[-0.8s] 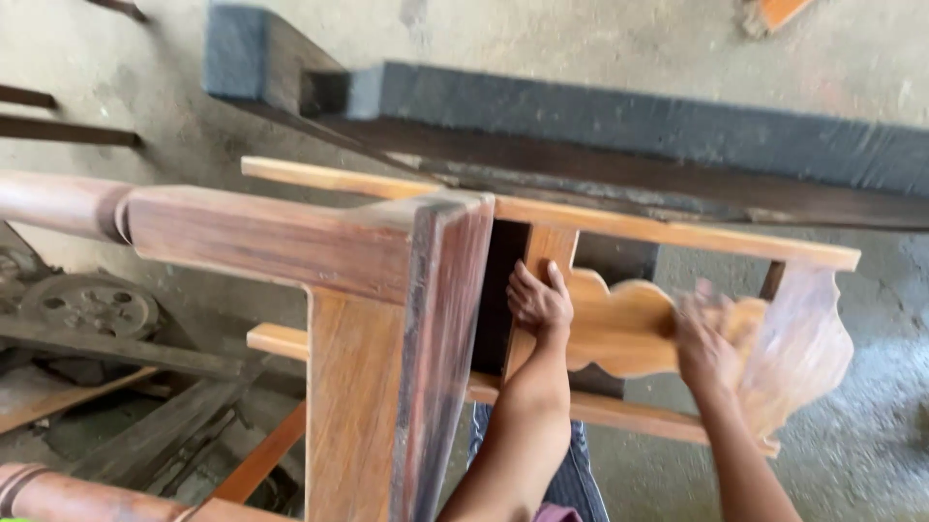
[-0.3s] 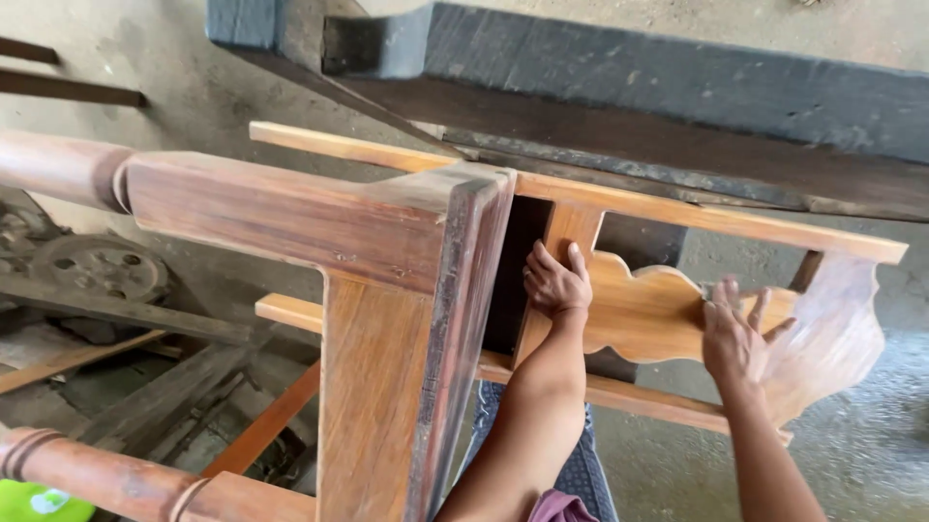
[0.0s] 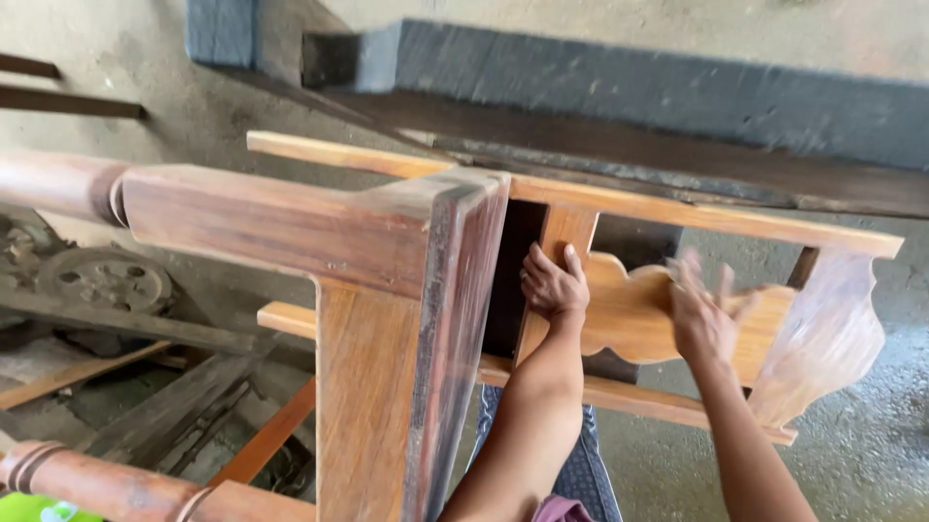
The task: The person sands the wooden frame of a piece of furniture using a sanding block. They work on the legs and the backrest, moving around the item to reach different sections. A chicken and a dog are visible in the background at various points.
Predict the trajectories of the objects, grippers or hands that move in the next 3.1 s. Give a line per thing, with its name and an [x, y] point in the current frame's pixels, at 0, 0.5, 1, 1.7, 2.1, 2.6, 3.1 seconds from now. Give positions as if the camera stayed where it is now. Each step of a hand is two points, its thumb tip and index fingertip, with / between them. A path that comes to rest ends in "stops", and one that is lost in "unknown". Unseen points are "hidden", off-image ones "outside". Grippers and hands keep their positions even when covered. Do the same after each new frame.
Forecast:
small piece of sandpaper: [678, 271] [701, 284] [689, 273] [694, 269] [697, 274] [696, 277] [745, 272]
right hand: [678, 291]/[681, 261] [697, 301]/[698, 272] [682, 282]/[689, 261] [690, 281]/[694, 257] [695, 283]/[696, 264] [691, 285]/[699, 263] [738, 285]/[744, 265]

